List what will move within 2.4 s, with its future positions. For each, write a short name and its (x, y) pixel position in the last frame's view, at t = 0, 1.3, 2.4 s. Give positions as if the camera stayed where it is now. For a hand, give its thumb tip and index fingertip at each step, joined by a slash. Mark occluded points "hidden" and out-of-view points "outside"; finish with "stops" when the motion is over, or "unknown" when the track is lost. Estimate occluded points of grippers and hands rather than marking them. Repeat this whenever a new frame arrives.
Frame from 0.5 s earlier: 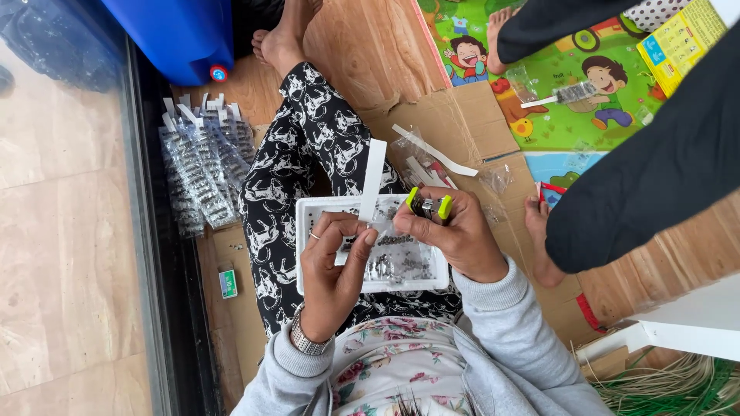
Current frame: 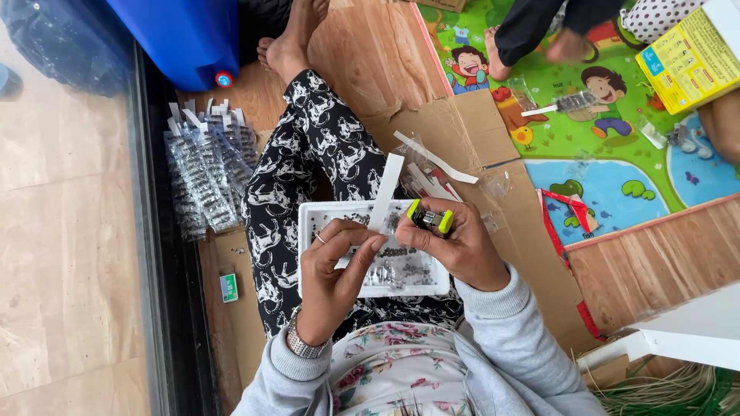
green and black stapler: (430, 218) (411, 216) (432, 210)
left hand: (381, 238)/(382, 242) (374, 239)/(350, 191) (389, 241)/(379, 235)
right hand: (401, 237)/(402, 236) (386, 227)/(389, 232) (389, 219)/(400, 219)

